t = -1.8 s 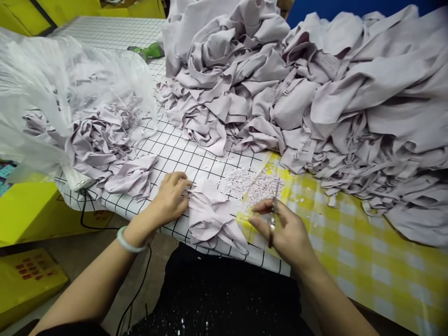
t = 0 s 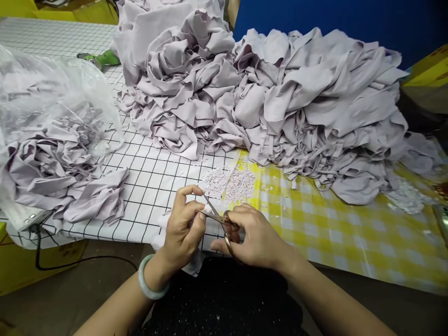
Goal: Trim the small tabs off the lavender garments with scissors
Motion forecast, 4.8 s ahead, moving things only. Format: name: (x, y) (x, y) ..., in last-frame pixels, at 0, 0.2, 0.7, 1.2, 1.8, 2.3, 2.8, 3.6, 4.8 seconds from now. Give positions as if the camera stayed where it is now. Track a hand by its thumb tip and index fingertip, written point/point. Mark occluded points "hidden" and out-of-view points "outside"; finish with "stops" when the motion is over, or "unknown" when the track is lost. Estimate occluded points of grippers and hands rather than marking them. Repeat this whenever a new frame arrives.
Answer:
metal scissors: (222, 219) (224, 220) (226, 219) (256, 207) (372, 105) (274, 156) (228, 183) (217, 167) (165, 169)
lavender garment: (178, 243) (182, 242) (184, 237) (199, 233) (258, 164) (274, 177) stops
lavender garment: (98, 198) (98, 198) (98, 198) (98, 198) (98, 198) (98, 198) (120, 201) (123, 182) (131, 200)
left hand: (201, 212)/(210, 215) (205, 212)/(213, 219) (212, 210)/(219, 222) (229, 203)/(238, 210) (266, 160)/(280, 119) (287, 169)/(286, 160) (146, 195)/(148, 197) (92, 149)/(90, 152) (143, 218)/(161, 222)
right hand: (207, 244)/(236, 241) (208, 243)/(237, 240) (212, 240)/(240, 241) (243, 219)/(261, 229) (313, 97)/(299, 109) (263, 176)/(261, 170) (217, 194)/(225, 189) (186, 191)/(201, 171) (137, 190)/(152, 173)

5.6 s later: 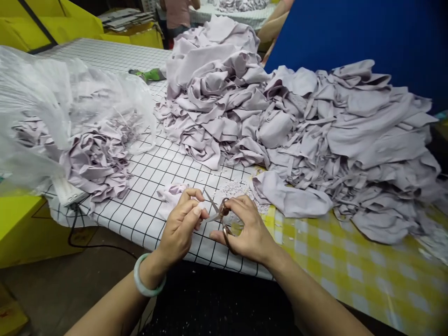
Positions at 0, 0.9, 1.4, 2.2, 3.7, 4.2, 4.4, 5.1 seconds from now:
metal scissors: (220, 216) (239, 226) (276, 234) (215, 185) (230, 224) (233, 223) (240, 224) (241, 244)
lavender garment: (176, 199) (211, 195) (209, 202) (199, 216) (203, 208) (209, 206) (215, 203) (175, 199)
left hand: (199, 206)/(208, 220) (232, 213)/(237, 227) (255, 244)/(249, 244) (191, 189)/(190, 197) (217, 212)/(223, 223) (225, 213)/(232, 223) (233, 214)/(240, 224) (166, 189)/(163, 185)
right hand: (210, 231)/(222, 217) (230, 236)/(253, 241) (260, 228)/(273, 236) (200, 195)/(206, 186) (217, 238)/(240, 236) (224, 234)/(246, 238) (231, 229)/(252, 240) (246, 253)/(252, 239)

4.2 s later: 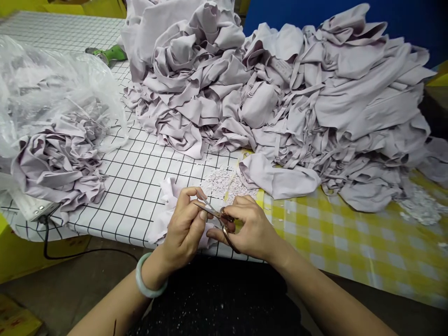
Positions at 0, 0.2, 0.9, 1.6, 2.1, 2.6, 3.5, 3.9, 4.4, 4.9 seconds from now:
metal scissors: (218, 216) (227, 215) (231, 233) (214, 217) stops
lavender garment: (278, 177) (278, 177) (278, 177) (278, 177) (345, 89) hidden hidden hidden hidden hidden
lavender garment: (169, 213) (175, 209) (141, 201) (227, 186) (386, 58) hidden hidden hidden hidden hidden
small heap of lavender garments: (59, 166) (59, 166) (59, 166) (59, 166) (59, 166) (59, 166) (114, 197) (107, 192) (96, 187) (96, 187)
lavender garment: hidden hidden hidden hidden hidden hidden hidden (100, 153) (97, 171) (107, 189)
left hand: (203, 210)/(212, 220) (214, 209)/(222, 218) (138, 191)/(135, 187) (245, 149)/(234, 152) outside (171, 120)/(172, 111) (103, 199)/(106, 180) (143, 193)/(133, 171) (102, 202)/(105, 178) (119, 218)/(134, 211)
right hand: (206, 231)/(231, 231) (215, 224)/(238, 231) (235, 243)/(240, 228) (252, 209)/(250, 198) (398, 49)/(399, 12) unknown

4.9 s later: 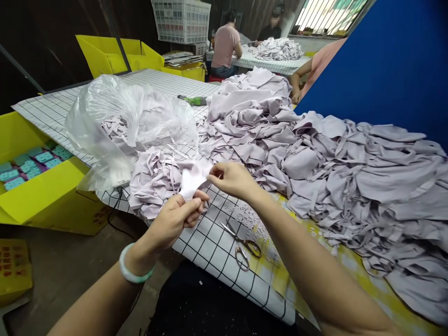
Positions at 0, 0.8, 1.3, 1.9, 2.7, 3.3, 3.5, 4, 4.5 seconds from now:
metal scissors: (239, 241) (239, 241) (239, 241) (262, 229) (264, 238) (263, 244) (261, 247) (265, 247) (295, 257)
lavender garment: (194, 179) (198, 204) (207, 216) (220, 231) (221, 229) (224, 225) (226, 223) (229, 224) (226, 229)
left hand: (203, 198)/(209, 198) (171, 181)/(172, 196) unknown
right hand: (203, 180)/(205, 178) (220, 241)/(214, 229) (256, 247)/(247, 247) (258, 236)/(257, 224) (273, 257)/(266, 225) (255, 249)/(273, 258) (255, 253)/(275, 262) (260, 251)/(278, 265) (269, 251)/(275, 260)

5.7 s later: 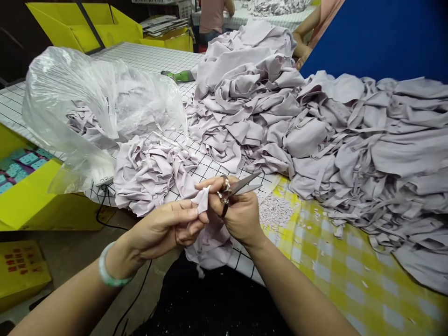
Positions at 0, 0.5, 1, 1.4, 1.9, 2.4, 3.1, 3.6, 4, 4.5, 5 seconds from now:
metal scissors: (232, 189) (212, 196) (231, 188) (235, 215) (260, 233) (264, 231) (294, 241) (316, 216) outside (219, 172) (221, 166)
lavender garment: (206, 233) (207, 231) (210, 232) (210, 238) (218, 220) (221, 217) (221, 216) (261, 215) (416, 100) hidden hidden
lavender garment: hidden hidden hidden hidden hidden hidden hidden hidden hidden (191, 174) (197, 182)
left hand: (199, 210)/(206, 222) (193, 218)/(199, 226) (209, 220)/(217, 228) (212, 200)/(219, 216) (251, 212)/(252, 232) (258, 216)/(260, 234) (251, 218)/(250, 229) (285, 172)/(276, 167) (274, 148)/(272, 143) (183, 137)/(195, 142) (189, 180)/(190, 171)
right hand: (206, 192)/(211, 194) (205, 203)/(198, 195) (211, 205)/(215, 200) (212, 230)/(219, 225) (246, 249)/(269, 251) (252, 244)/(271, 249) (273, 242)/(288, 246) (274, 198)/(291, 195) (416, 104)/outside (197, 178)/(214, 166) (201, 182)/(211, 173)

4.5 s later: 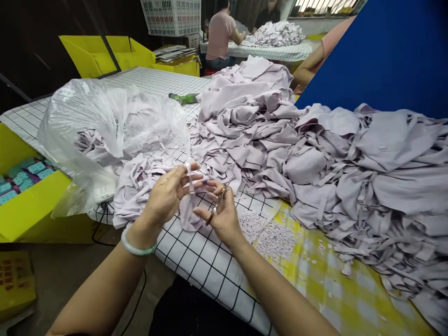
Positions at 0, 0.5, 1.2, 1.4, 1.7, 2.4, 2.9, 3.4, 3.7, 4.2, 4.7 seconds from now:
metal scissors: (219, 200) (220, 195) (232, 217) (226, 226) (241, 252) (267, 265) (275, 270) (323, 275) (266, 260) (219, 230) (228, 214)
lavender garment: (190, 201) (196, 210) (194, 220) (192, 218) (195, 215) (218, 222) (221, 222) (219, 241) (212, 241) (209, 244) (214, 255)
left hand: (184, 165)/(196, 169) (188, 207)/(189, 198) (199, 224)/(206, 238) (207, 228)/(212, 245) (221, 226)/(225, 247) (259, 249)/(264, 271) (269, 253)/(271, 271) (222, 246)/(217, 250) (205, 226)/(204, 227) (205, 230)/(203, 232) (211, 240)/(211, 257)
right hand: (196, 206)/(214, 193) (200, 211)/(211, 200) (206, 224)/(218, 211) (196, 238)/(208, 235) (217, 254)/(228, 248) (251, 275)/(273, 286) (257, 272)/(280, 291) (292, 272)/(304, 269) (241, 257)/(251, 252) (215, 237)/(217, 228) (211, 225)/(216, 219)

